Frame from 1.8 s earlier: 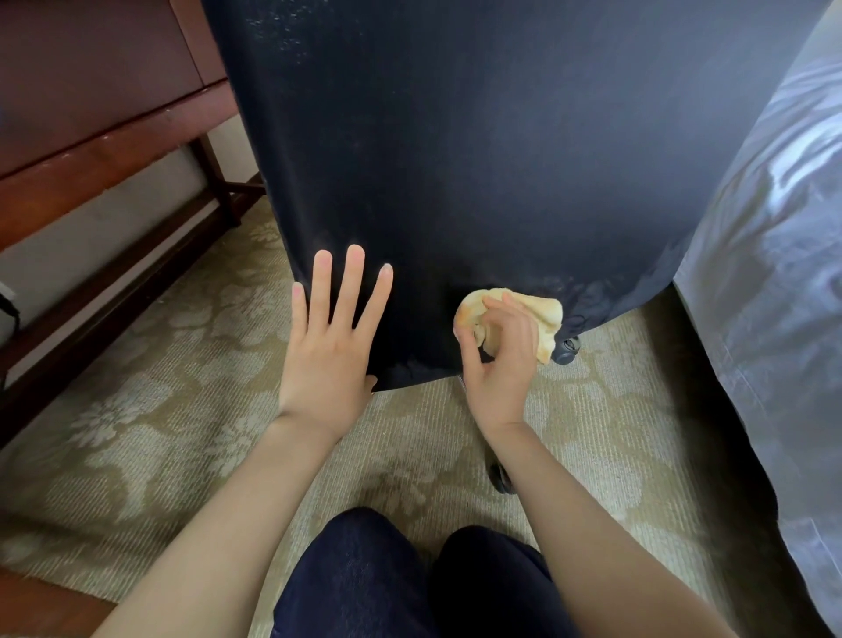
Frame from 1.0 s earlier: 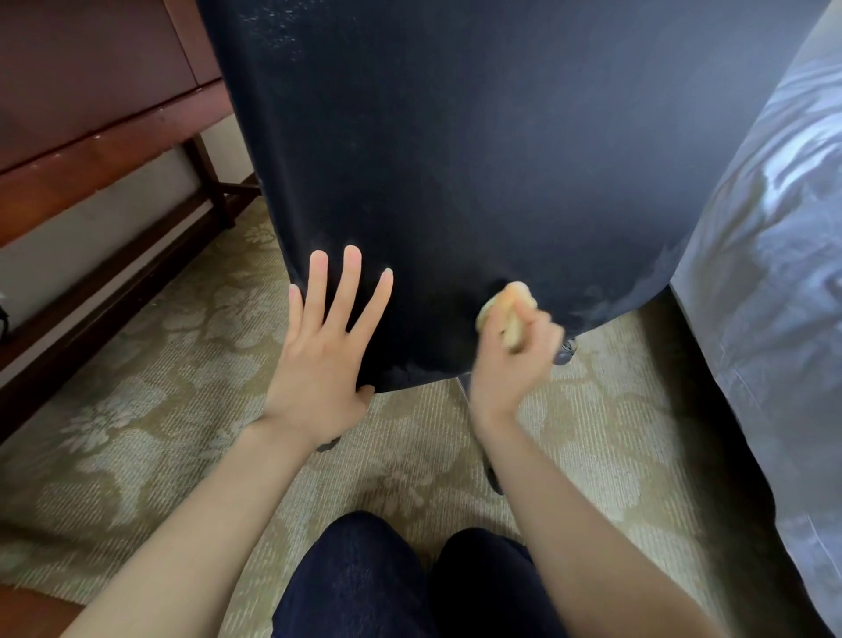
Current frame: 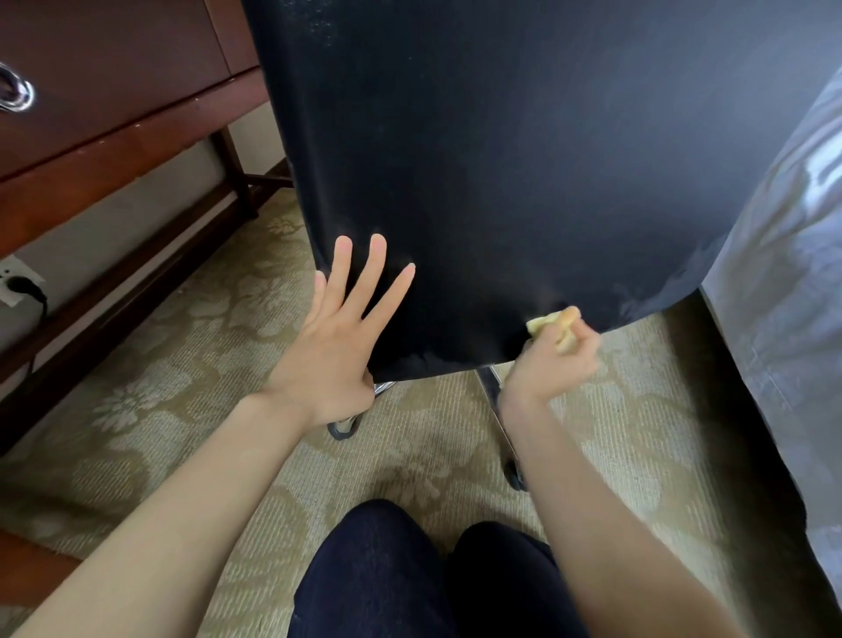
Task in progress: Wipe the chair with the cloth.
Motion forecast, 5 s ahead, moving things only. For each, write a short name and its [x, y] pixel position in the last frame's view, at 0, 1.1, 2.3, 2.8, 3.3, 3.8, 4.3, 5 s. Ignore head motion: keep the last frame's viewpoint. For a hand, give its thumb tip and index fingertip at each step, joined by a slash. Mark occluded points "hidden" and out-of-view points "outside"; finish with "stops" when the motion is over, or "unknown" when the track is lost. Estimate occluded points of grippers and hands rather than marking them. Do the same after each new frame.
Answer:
black office chair: [513, 178] [484, 174] [486, 182] [472, 186] [456, 187] [458, 180] [456, 153] [438, 45]
yellow cloth: [555, 329] [600, 309] [619, 317] [621, 334] [629, 256] [669, 343] [683, 135] [712, 226]
left hand: [346, 362]/[405, 261] [351, 316]/[349, 256] [528, 236]/[412, 275] [469, 239]/[369, 265] [482, 255]/[391, 262] [576, 275]/[443, 276] [564, 282]/[436, 276] [481, 294]/[414, 213]
right hand: [556, 319]/[556, 320] [593, 317]/[598, 298] [578, 330]/[572, 313] [591, 358]/[576, 346] [575, 277]/[554, 271] [638, 368]/[626, 376] [687, 146]/[652, 126] [667, 143]/[632, 167]

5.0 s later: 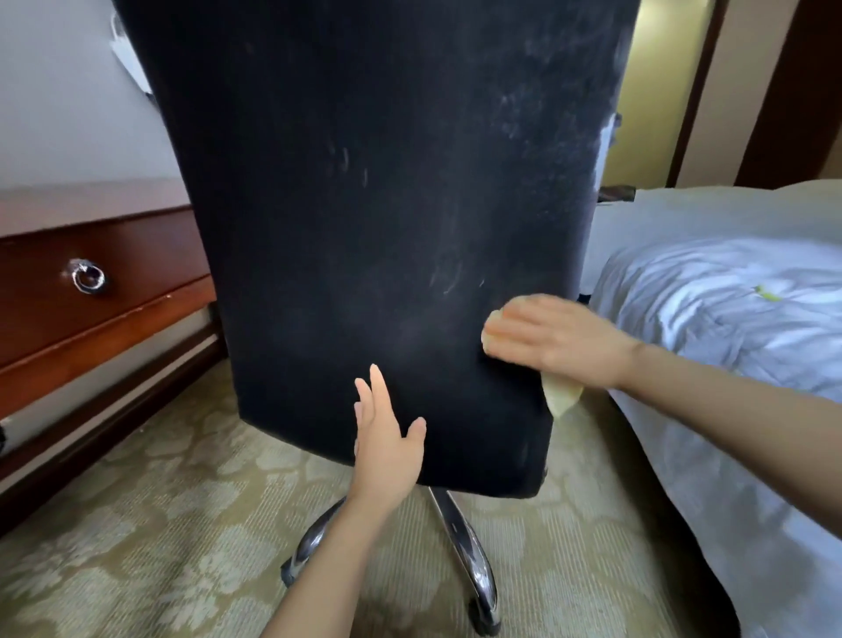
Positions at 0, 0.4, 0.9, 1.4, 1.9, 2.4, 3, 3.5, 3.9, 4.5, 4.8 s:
black office chair: [382, 263] [393, 245] [389, 213] outside outside outside outside outside outside outside outside
yellow cloth: [546, 362] [477, 257] [483, 339] [392, 33] outside outside outside outside outside [465, 219] [473, 201]
left hand: [416, 410]/[368, 355] [405, 377]/[358, 323] [368, 300]/[315, 273] outside/[143, 2] outside outside outside outside outside outside outside
right hand: [510, 317]/[499, 327] [465, 256]/[435, 265] [467, 338]/[447, 345] [338, 20]/[300, 25] outside outside outside outside outside [505, 182]/[496, 194] [522, 166]/[511, 151]

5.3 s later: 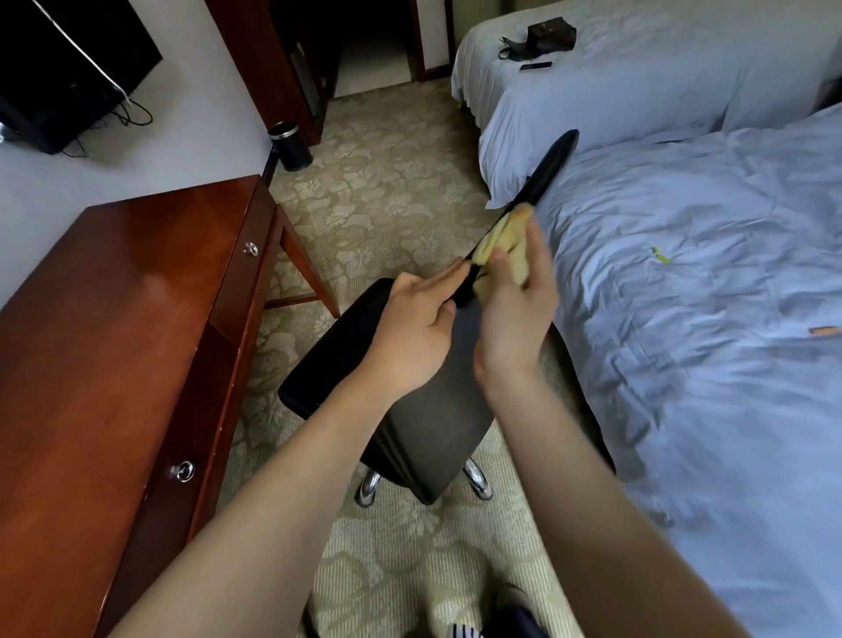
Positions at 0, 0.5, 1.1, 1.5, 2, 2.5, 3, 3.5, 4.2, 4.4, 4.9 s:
black office chair: [447, 388] [456, 348] [402, 397] [380, 395] [437, 357] [376, 409] [355, 409] [309, 422] [359, 406] [358, 407] [329, 414]
yellow cloth: [505, 243] [413, 408] [485, 317] [430, 391] [411, 400] [470, 337] [492, 308] [280, 324] [489, 432] [499, 329] [429, 339]
left hand: [447, 299]/[469, 257] [427, 321]/[440, 271] [350, 349]/[373, 303] [347, 317]/[365, 290] [414, 348]/[417, 276] [351, 355]/[368, 307] [293, 359]/[310, 324] [230, 377]/[243, 336] [255, 357]/[249, 337] [277, 365]/[251, 335] [315, 352]/[266, 345]
right hand: [501, 254]/[528, 218] [431, 375]/[433, 369] [506, 277]/[510, 268] [437, 365]/[435, 359] [429, 376]/[423, 369] [507, 287]/[503, 301] [438, 289]/[443, 268] [309, 342]/[284, 317] [508, 375]/[502, 361] [498, 332]/[492, 307] [382, 359]/[366, 331]

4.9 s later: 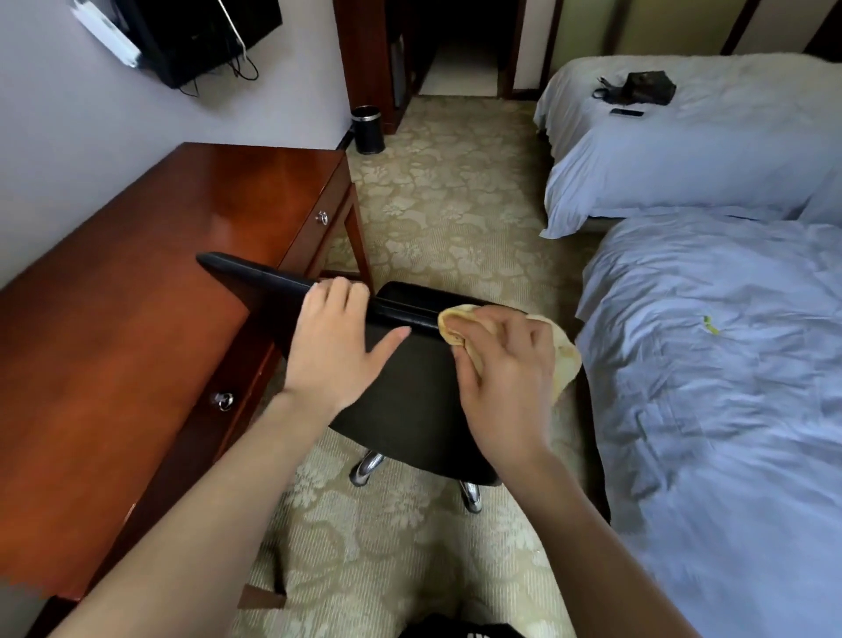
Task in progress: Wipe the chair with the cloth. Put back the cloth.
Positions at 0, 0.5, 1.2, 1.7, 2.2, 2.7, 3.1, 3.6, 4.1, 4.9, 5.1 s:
black office chair: [401, 381] [463, 360] [613, 286] [591, 223] [612, 194] [614, 160] [590, 103] hidden hidden hidden hidden
yellow cloth: [513, 339] [575, 311] [639, 228] [638, 192] [641, 164] [624, 130] [561, 74] [538, 9] outside outside outside
left hand: [404, 324]/[360, 307] [486, 325]/[433, 311] [623, 263]/[597, 248] unknown
right hand: [466, 346]/[459, 318] [557, 322]/[551, 295] [639, 231]/[614, 223] [635, 205]/[619, 203] [654, 177]/[632, 175] [620, 143]/[607, 150] [543, 52]/[536, 48] outside outside outside outside

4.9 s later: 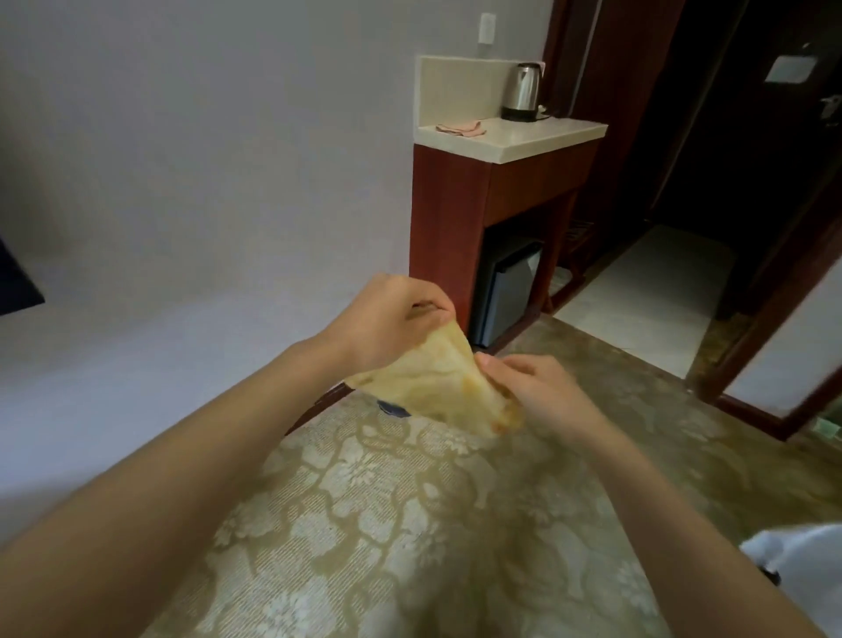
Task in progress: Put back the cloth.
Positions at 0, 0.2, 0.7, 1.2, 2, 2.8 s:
yellow cloth: [434, 379] [431, 325] [490, 212] [508, 172] [514, 123] [498, 139]
left hand: [445, 310]/[454, 318] [475, 268]/[485, 275] [458, 207]/[468, 233] [497, 183]/[481, 164] [500, 111]/[504, 115] [499, 117]/[493, 124]
right hand: [477, 353]/[474, 372] [475, 287]/[459, 278] [493, 182]/[484, 184] [523, 156]/[519, 153] [525, 107]/[533, 99] [489, 122]/[483, 121]

